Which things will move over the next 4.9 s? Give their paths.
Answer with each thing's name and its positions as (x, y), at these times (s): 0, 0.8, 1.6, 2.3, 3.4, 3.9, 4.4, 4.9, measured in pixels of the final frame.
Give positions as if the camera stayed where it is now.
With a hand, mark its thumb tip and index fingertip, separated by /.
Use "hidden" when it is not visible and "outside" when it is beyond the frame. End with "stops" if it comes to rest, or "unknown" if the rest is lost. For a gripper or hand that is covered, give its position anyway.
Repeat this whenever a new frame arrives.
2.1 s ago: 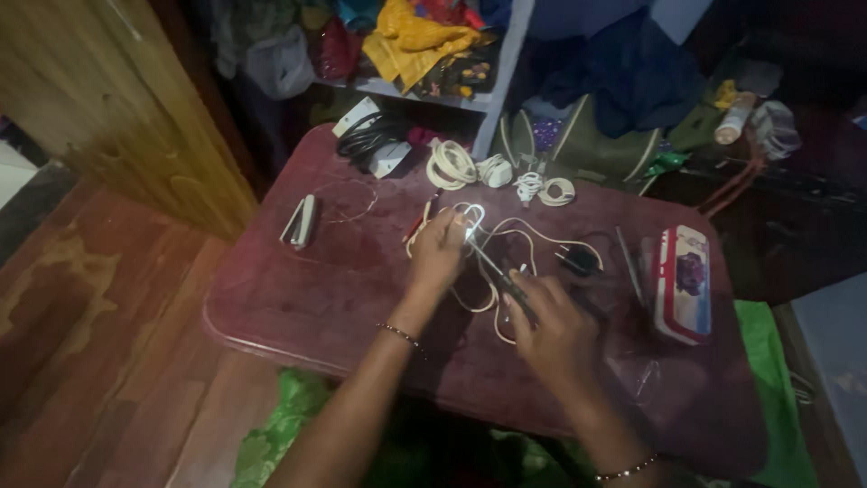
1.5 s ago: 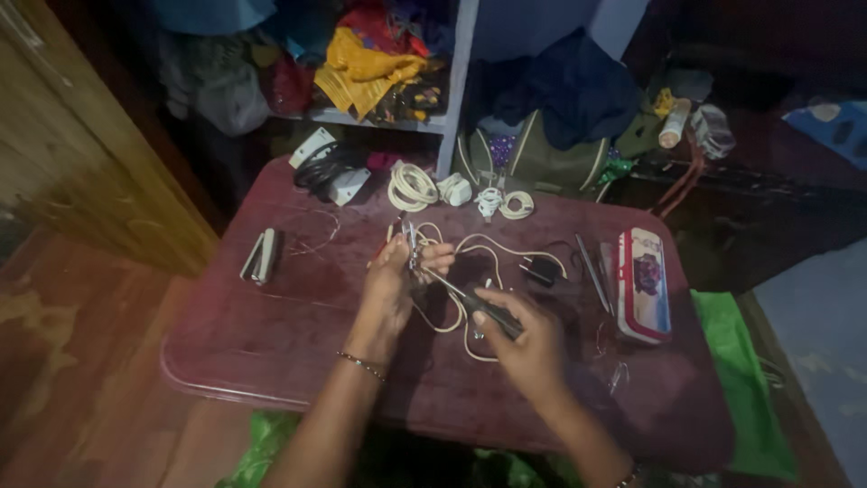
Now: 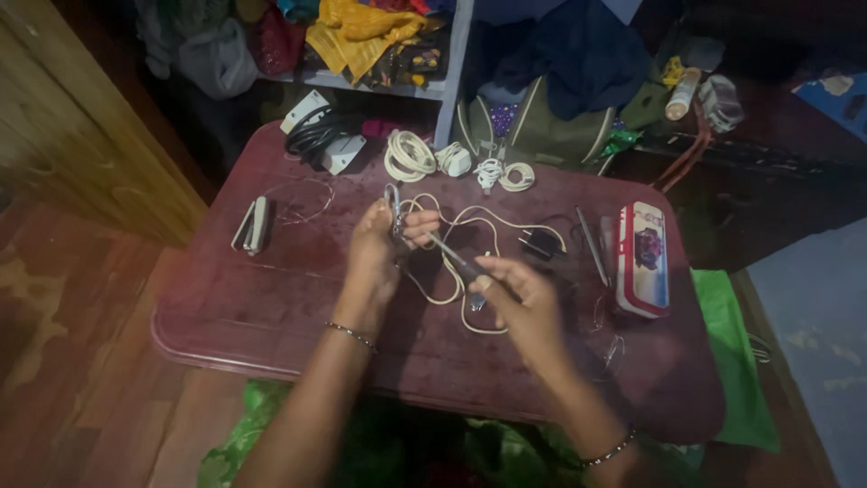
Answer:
black-handled screwdriver: (465, 267) (472, 271) (462, 271) (498, 284) (481, 273) (473, 280) stops
small folding metal scissors: (396, 217) (418, 229) (417, 227) (430, 248) (420, 240) (416, 233) (424, 234) (432, 229)
left hand: (378, 201)/(402, 204) (407, 212)/(425, 219) (411, 206)/(418, 224) (425, 230)/(438, 244) (407, 209)/(430, 229) (409, 215)/(415, 223) (414, 219)/(416, 223) (421, 221)/(426, 233)
right hand: (479, 281)/(478, 258) (474, 283)/(476, 258) (485, 283)/(473, 268) (496, 298)/(497, 269) (498, 282)/(484, 267) (482, 295)/(480, 271) (480, 295)/(484, 270) (480, 294)/(487, 269)

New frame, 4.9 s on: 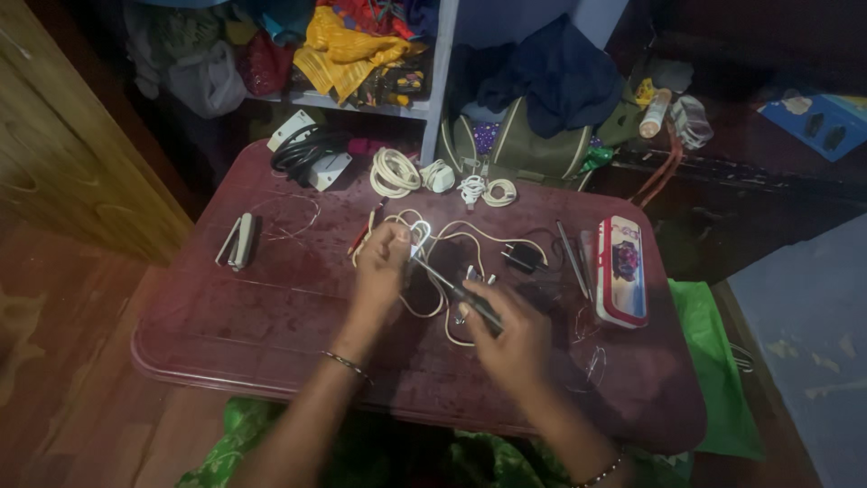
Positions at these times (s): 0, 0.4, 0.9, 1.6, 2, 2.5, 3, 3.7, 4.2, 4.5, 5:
black-handled screwdriver: (459, 293) (466, 295) (481, 287) (476, 299) (466, 304) (451, 300) (470, 271) (418, 299) (418, 302) (418, 297) (420, 271)
small folding metal scissors: (417, 244) (424, 248) (411, 249) (415, 262) (415, 268) (403, 265) (309, 229) (362, 250) (367, 250) (369, 249) (353, 227)
left hand: (406, 236)/(412, 247) (413, 237)/(422, 247) (401, 234)/(416, 240) (411, 247)/(428, 239) (414, 249)/(433, 246) (400, 247)/(423, 234) (304, 218)/(324, 207) (354, 238)/(366, 239) (358, 240)/(369, 248) (363, 238)/(372, 250) (343, 221)/(354, 227)
right hand: (463, 306)/(470, 281) (482, 298)/(469, 289) (482, 301)/(483, 276) (474, 312)/(477, 282) (466, 319)/(468, 291) (467, 306)/(454, 293) (473, 281)/(474, 261) (425, 316)/(425, 287) (422, 315)/(424, 288) (430, 305)/(429, 283) (434, 280)/(425, 266)

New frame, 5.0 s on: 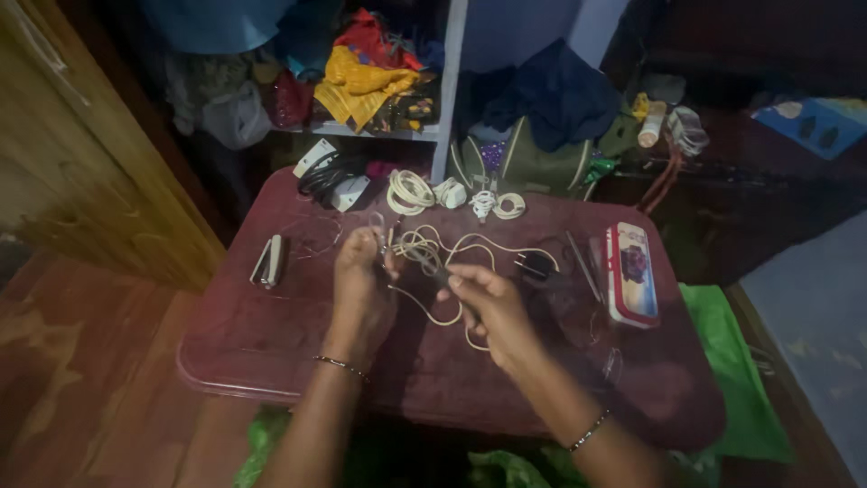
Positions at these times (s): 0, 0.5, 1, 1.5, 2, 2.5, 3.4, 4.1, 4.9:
black-handled screwdriver: (442, 275) (483, 282) (485, 283) (473, 283) (474, 301) (483, 273) (483, 281) (495, 274) (489, 290)
small folding metal scissors: (379, 237) (402, 237) (429, 241) (434, 250) (431, 249) (416, 234) (433, 244) (427, 243) (429, 264)
left hand: (370, 233)/(380, 237) (393, 229)/(403, 228) (420, 229)/(431, 231) (424, 234)/(435, 239) (424, 231)/(436, 236) (409, 228)/(419, 232) (427, 235)/(436, 247) (420, 235)/(432, 234) (426, 243)/(441, 242)
right hand: (456, 282)/(446, 271) (485, 295)/(486, 273) (488, 294)/(491, 273) (479, 294)/(481, 274) (489, 295)/(477, 292) (487, 287)/(487, 266) (488, 291)/(490, 272) (501, 289)/(502, 263) (490, 303)/(490, 277)

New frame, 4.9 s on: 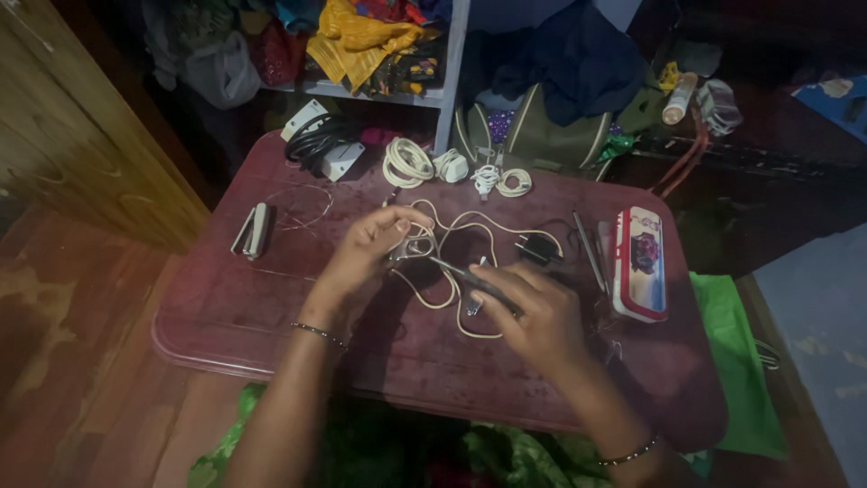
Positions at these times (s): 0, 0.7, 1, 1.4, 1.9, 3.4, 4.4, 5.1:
black-handled screwdriver: (474, 282) (477, 286) (443, 292) (473, 270) (455, 278) (469, 285) (455, 287) (446, 278)
small folding metal scissors: (412, 248) (415, 265) (433, 277) (368, 223) (407, 232) (409, 248) (409, 267) (425, 259)
left hand: (409, 224)/(426, 224) (416, 238)/(435, 234) (436, 243)/(458, 244) (362, 211)/(388, 212) (398, 218)/(405, 223) (402, 227)/(424, 220) (409, 241)/(429, 236) (415, 229)/(433, 214)
right hand: (475, 296)/(476, 267) (480, 300)/(476, 274) (464, 291)/(439, 293) (478, 283)/(473, 261) (458, 297)/(458, 261) (470, 303)/(465, 268) (468, 317)/(455, 285) (464, 285)/(450, 267)

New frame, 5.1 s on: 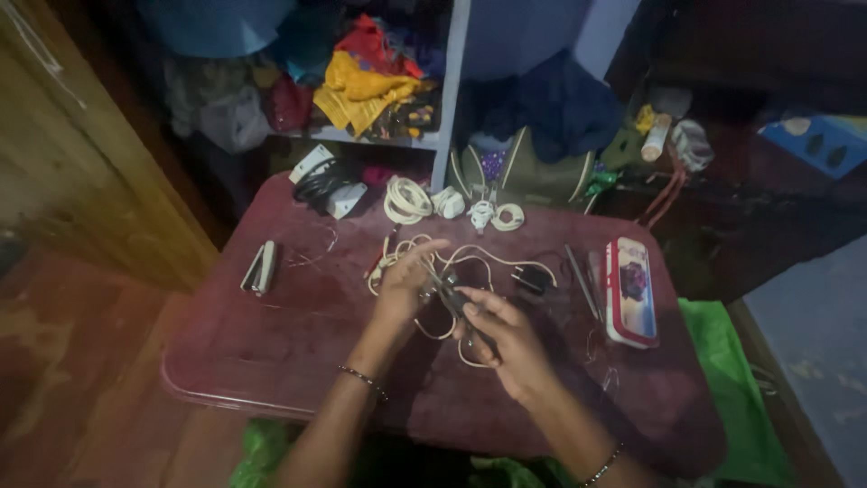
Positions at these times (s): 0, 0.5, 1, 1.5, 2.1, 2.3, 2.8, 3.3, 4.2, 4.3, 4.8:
black-handled screwdriver: (457, 304) (467, 279) (458, 287) (473, 285) (478, 283) (481, 283) (478, 281) (479, 287) stops
small folding metal scissors: (436, 286) (374, 237) (394, 245) (420, 244) (427, 241) (426, 242) (428, 242) (432, 240) (414, 262) (412, 269) (411, 269)
left hand: (428, 259)/(443, 245) (366, 232)/(369, 236) (385, 237)/(388, 244) (409, 234)/(418, 239) (417, 232)/(427, 236) (417, 232)/(425, 235) (419, 232)/(427, 238) (423, 234)/(430, 241) (405, 251)/(425, 231) (406, 256)/(429, 235) (407, 254)/(426, 240)
right hand: (473, 309)/(460, 293) (477, 291)/(467, 270) (463, 308)/(465, 275) (484, 305)/(482, 275) (488, 301)/(483, 273) (489, 298)/(485, 271) (488, 300)/(484, 274) (484, 300)/(486, 274) (488, 308)/(484, 277) (483, 313)/(480, 281) (482, 314)/(479, 281)

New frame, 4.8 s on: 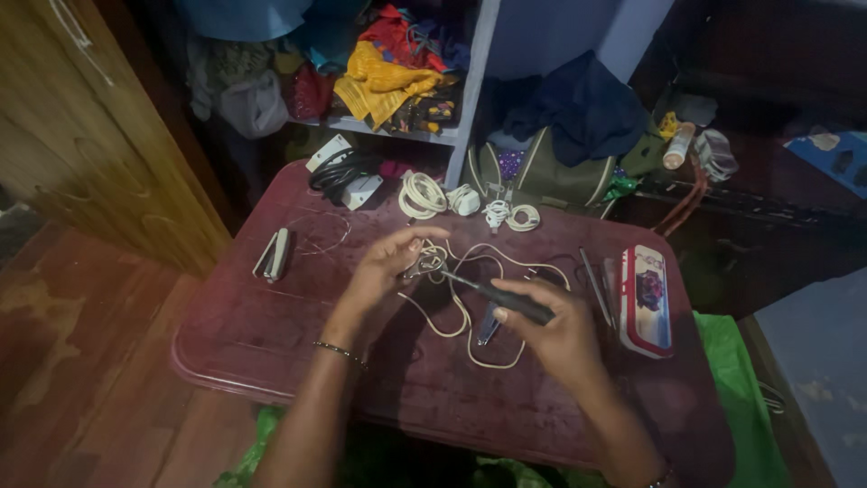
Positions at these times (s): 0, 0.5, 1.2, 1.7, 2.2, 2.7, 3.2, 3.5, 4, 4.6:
black-handled screwdriver: (496, 294) (493, 301) (490, 302) (483, 308) (482, 304) (471, 297) (492, 276) (487, 276) (509, 274) (518, 287)
small folding metal scissors: (425, 266) (429, 272) (431, 276) (424, 283) (423, 278) (439, 259) (474, 273) (473, 272) (405, 245) (435, 255)
left hand: (422, 250)/(441, 236) (427, 252)/(447, 246) (431, 257)/(449, 248) (423, 263)/(442, 252) (416, 261)/(436, 249) (420, 246)/(440, 234) (464, 291)/(471, 284) (472, 289)/(480, 272) (387, 227)/(418, 244) (421, 258)/(426, 251)
right hand: (496, 316)/(494, 282) (494, 318)/(490, 285) (489, 317)/(488, 291) (489, 326)/(483, 296) (481, 317)/(481, 290) (491, 302)/(475, 287) (511, 292)/(499, 272) (506, 294)/(494, 274) (511, 296)/(512, 264) (521, 309)/(522, 272)

